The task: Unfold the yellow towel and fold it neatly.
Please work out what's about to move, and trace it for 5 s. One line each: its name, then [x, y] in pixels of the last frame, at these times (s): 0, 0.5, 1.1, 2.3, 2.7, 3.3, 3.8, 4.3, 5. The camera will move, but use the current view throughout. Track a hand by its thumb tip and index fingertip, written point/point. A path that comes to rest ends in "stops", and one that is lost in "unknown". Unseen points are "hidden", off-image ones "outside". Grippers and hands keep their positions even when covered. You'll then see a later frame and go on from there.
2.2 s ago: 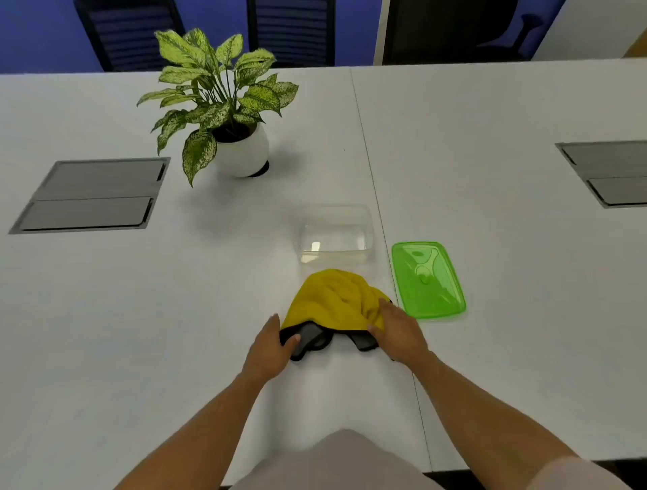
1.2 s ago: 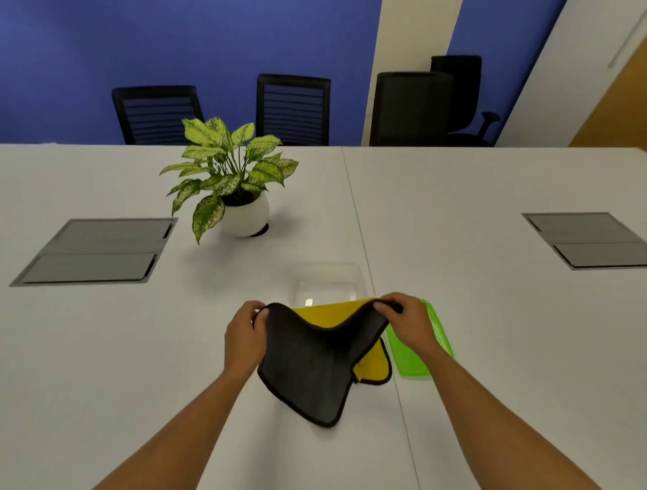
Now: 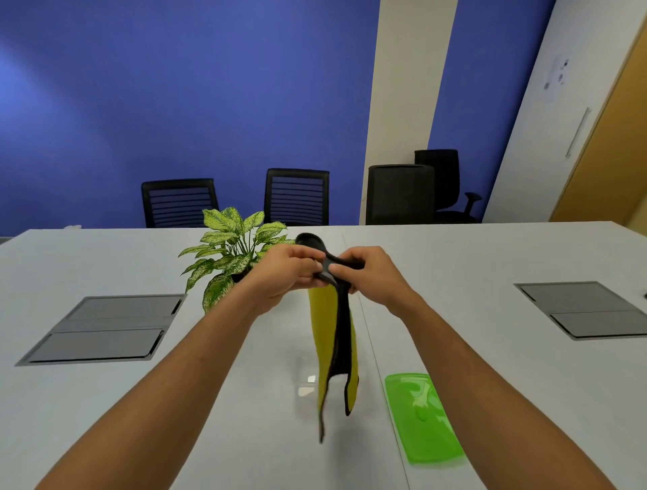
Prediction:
yellow towel with black trim: [335, 333] [316, 332] [330, 334] [309, 326] [321, 330] [354, 305] [342, 299] [346, 299] [329, 315]
left hand: [317, 268]/[323, 260] [328, 260]/[325, 253] [333, 260]/[327, 259] [318, 244]/[325, 220] [326, 261]/[319, 246] [270, 304]/[265, 310] [240, 259]/[218, 270] [248, 268]/[240, 274] [263, 273]/[255, 266]
right hand: [330, 263]/[332, 267] [336, 254]/[329, 245] [338, 257]/[335, 253] [324, 242]/[326, 232] [330, 237]/[325, 237] [438, 229]/[430, 230] [451, 241]/[444, 231] [452, 247]/[446, 239] [391, 268]/[392, 267]

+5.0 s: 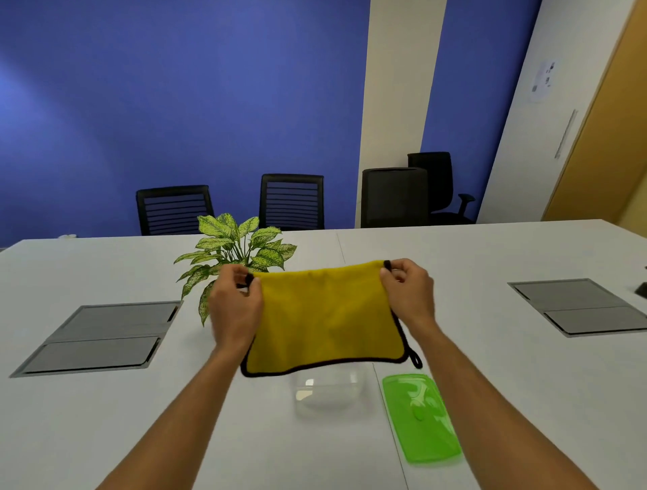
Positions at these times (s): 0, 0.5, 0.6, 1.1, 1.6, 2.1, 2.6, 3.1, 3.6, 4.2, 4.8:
yellow towel with black trim: [323, 317] [330, 333] [331, 330] [333, 332] [336, 314] [328, 310] [328, 325] [327, 327] [326, 341] stops
left hand: [257, 277]/[249, 271] [313, 271]/[324, 259] [312, 279]/[323, 260] [320, 276]/[321, 265] [322, 305]/[313, 276] [298, 273]/[292, 266] [302, 286]/[288, 271] [291, 319]/[290, 290] [274, 334]/[288, 332] [298, 339]/[298, 329] [300, 343]/[303, 331]
right hand: [383, 269]/[384, 268] [327, 262]/[328, 260] [328, 263]/[328, 259] [331, 266]/[325, 263] [346, 273]/[347, 255] [371, 272]/[375, 257] [358, 306]/[359, 289] [364, 326]/[360, 297] [375, 331]/[365, 323] [358, 342]/[357, 334] [347, 348]/[342, 344]

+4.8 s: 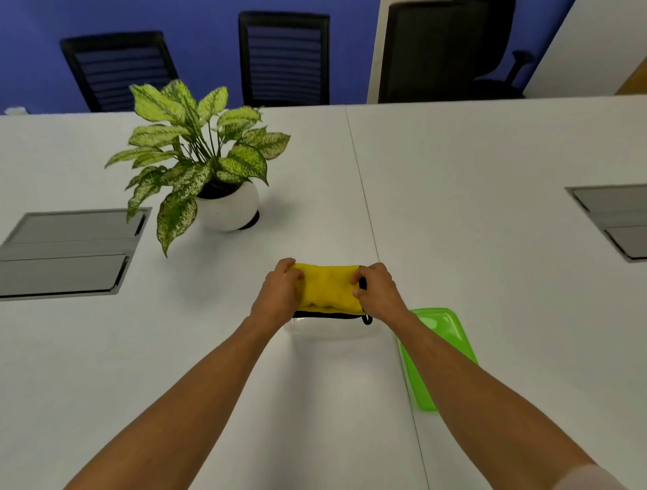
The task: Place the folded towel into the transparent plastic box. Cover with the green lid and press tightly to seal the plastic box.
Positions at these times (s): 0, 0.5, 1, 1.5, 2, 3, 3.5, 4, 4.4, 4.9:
yellow towel with black trim: [329, 290] [328, 305] [325, 302] stops
green plastic lid: [438, 354] [438, 354] [438, 354] [438, 357] [422, 309] [330, 298] stops
left hand: [296, 284]/[299, 265] [296, 311]/[302, 300] [295, 303]/[302, 284] [286, 301]/[283, 291] [286, 303]/[282, 291] [285, 307]/[288, 295] [292, 311]/[290, 304] [292, 311]/[277, 280] [300, 292]/[292, 275] [305, 292]/[290, 274]
right hand: [358, 290]/[352, 283] [361, 310]/[352, 296] [356, 293]/[356, 285] [422, 360]/[469, 347] [426, 312]/[449, 306] [314, 334]/[317, 295] [322, 338]/[320, 302] [316, 324]/[323, 297] [343, 294]/[361, 271] [343, 296]/[361, 272]

